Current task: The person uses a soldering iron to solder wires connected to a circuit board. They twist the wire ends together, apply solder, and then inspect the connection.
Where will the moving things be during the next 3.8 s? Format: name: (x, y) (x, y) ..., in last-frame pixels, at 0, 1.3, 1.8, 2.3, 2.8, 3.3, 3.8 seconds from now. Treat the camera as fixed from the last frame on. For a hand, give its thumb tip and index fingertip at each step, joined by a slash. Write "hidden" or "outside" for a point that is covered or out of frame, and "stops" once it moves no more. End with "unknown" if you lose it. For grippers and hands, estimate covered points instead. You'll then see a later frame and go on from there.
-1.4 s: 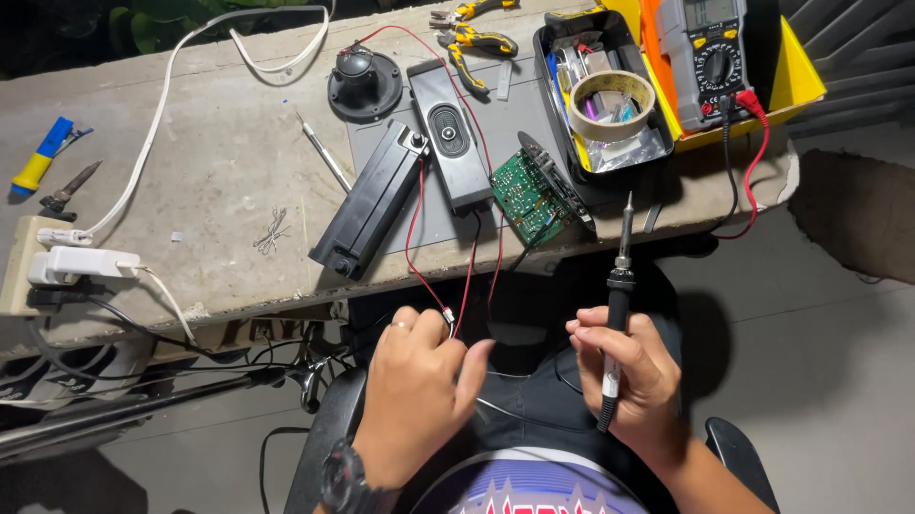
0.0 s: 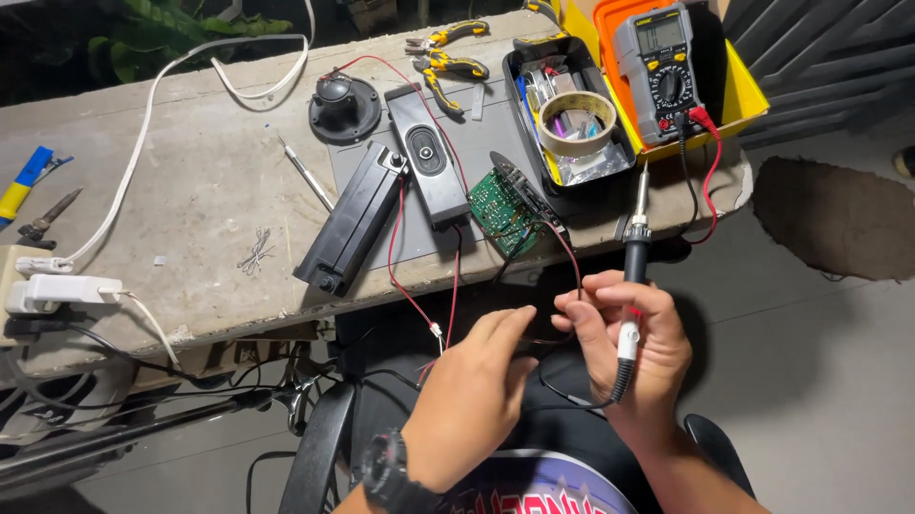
soldering iron: (635, 271) (655, 291) (673, 287) (675, 282) (668, 271) (649, 266) (602, 274)
red and black circuit board wire: (575, 268) (577, 314) (593, 304) (593, 296) (585, 284) (572, 280) (533, 287)
red speaker wires with white leads: (436, 331) (432, 333) (432, 343) (435, 328) (477, 304) (473, 302) (461, 306)
left hand: (524, 361)/(528, 312) (395, 329)/(417, 304) (463, 380)/(472, 379) (442, 367)/(477, 354) (481, 317)/(498, 298) (480, 316)/(496, 300) (496, 311)/(494, 295)
right hand: (572, 311)/(600, 297) (598, 327)/(603, 325) (626, 317)/(622, 318) (625, 312)/(628, 305) (616, 305)/(617, 297) (599, 300)/(599, 290) (554, 308)/(554, 299)

